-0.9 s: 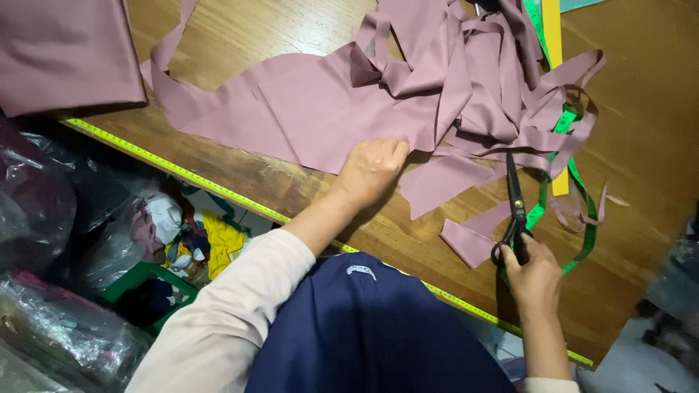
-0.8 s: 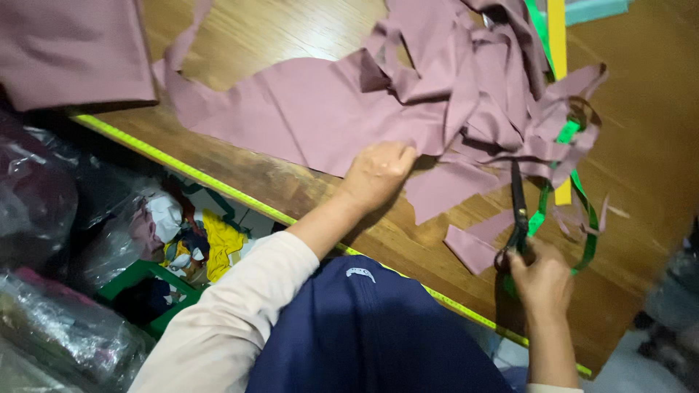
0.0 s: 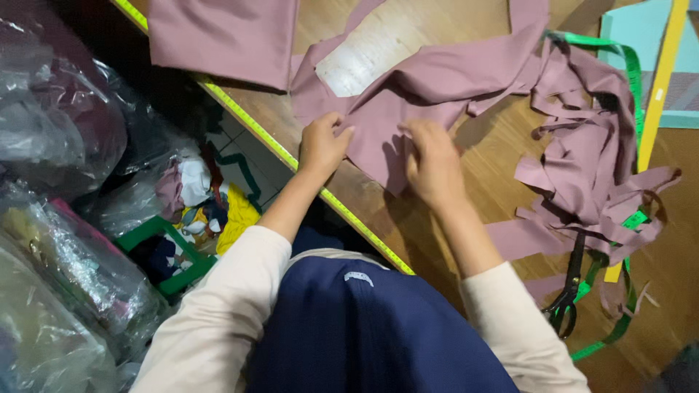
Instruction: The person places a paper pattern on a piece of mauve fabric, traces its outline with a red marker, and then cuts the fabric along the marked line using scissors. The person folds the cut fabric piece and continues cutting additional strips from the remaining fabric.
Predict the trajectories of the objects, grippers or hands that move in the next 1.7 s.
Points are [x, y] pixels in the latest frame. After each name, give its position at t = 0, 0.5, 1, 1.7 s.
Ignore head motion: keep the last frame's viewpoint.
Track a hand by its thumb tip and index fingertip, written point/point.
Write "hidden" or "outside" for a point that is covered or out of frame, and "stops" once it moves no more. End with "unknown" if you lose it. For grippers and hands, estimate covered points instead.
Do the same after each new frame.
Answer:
long irregular mauve fabric piece: [399, 98] [401, 103] [465, 125] [498, 119]
yellow ruler: [659, 93] [659, 93] [659, 93] outside
left hand: [350, 127]/[345, 123] [342, 131]/[337, 120] [469, 174]/[482, 142] [498, 180]/[499, 140]
right hand: [412, 151]/[399, 125] [384, 174]/[390, 145] [461, 197]/[471, 171] [630, 140]/[639, 133]

